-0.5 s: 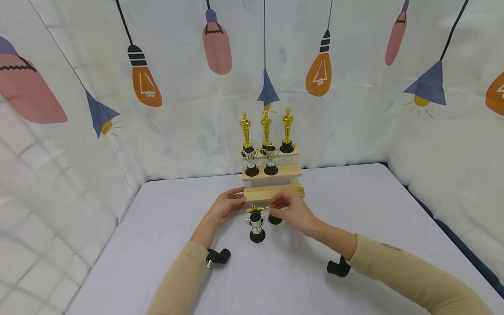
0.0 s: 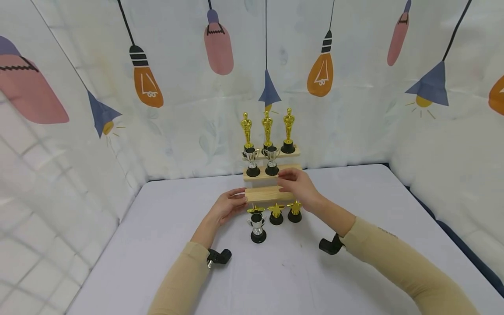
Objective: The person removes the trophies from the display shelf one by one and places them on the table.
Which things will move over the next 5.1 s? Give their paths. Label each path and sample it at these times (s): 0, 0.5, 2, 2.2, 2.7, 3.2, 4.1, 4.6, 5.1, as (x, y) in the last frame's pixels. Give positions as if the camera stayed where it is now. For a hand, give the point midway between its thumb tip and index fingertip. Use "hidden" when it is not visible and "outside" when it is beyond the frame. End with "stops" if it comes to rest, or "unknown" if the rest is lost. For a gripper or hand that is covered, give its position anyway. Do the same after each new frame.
silver cup trophy: (272, 161) (272, 161) (271, 161) (270, 161) (270, 162) (271, 163) (277, 174) (281, 182) (284, 193)
right hand: (270, 178) (274, 166) (263, 164) (262, 165) (261, 166) (262, 168) (267, 180) (271, 189) (276, 200)

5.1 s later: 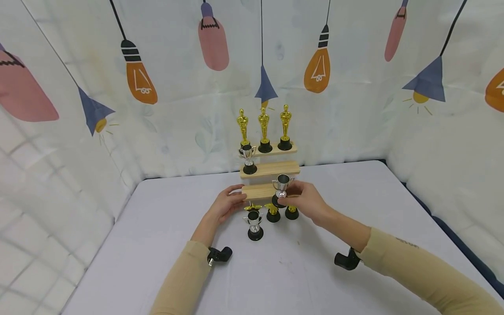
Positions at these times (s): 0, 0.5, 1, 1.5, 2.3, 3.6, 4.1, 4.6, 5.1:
silver cup trophy: (281, 191) (282, 197) (281, 203) (281, 211) (280, 220) stops
right hand: (273, 198) (273, 205) (273, 210) (272, 219) (272, 229) (268, 229) (274, 228) (282, 215) (278, 190)

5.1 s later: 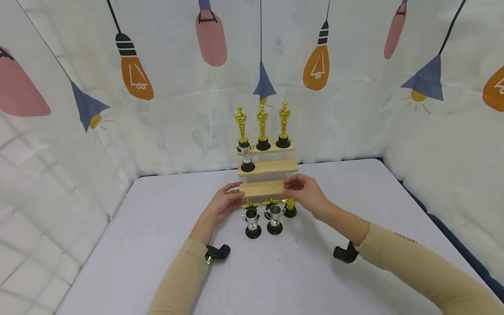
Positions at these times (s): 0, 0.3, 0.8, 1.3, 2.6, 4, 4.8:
silver cup trophy: (247, 157) (247, 157) (247, 157) (247, 157) (246, 158) (255, 164) (274, 175)
right hand: (277, 188) (269, 178) (257, 169) (249, 162) (238, 162) (248, 169) (268, 182)

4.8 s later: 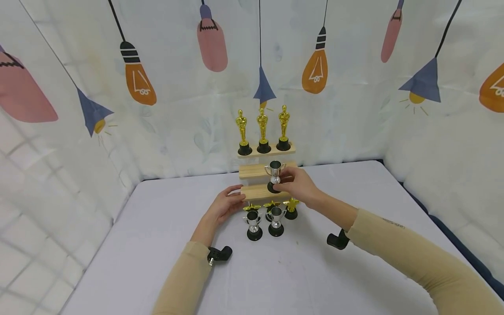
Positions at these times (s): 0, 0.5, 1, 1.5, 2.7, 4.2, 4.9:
silver cup trophy: (275, 177) (283, 181) (293, 188) (299, 196) (298, 213) (295, 218) (296, 218)
right hand: (268, 184) (277, 189) (285, 197) (291, 205) (291, 221) (289, 227) (292, 226)

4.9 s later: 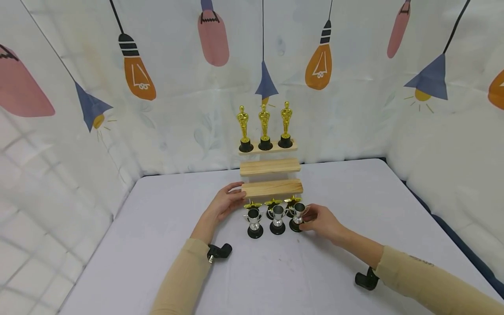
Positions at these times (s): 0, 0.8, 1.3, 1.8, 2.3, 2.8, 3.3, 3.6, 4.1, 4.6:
right hand: (293, 225) (303, 177) (293, 147) (285, 137) (282, 133) (279, 135) (276, 137) (276, 137) (279, 139) (279, 145)

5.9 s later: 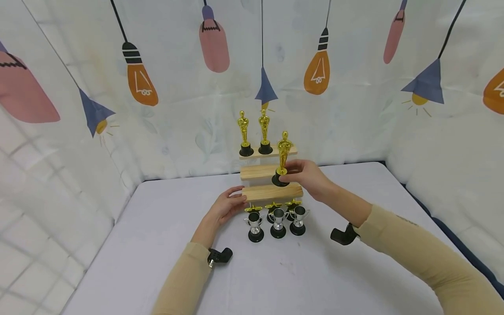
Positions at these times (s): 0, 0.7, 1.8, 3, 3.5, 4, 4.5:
gold figure statuette: (283, 158) (281, 171) (272, 201) (263, 231) (261, 236) (261, 237) (257, 240)
right hand: (274, 173) (273, 188) (263, 218) (254, 245) (253, 250) (253, 250) (250, 252)

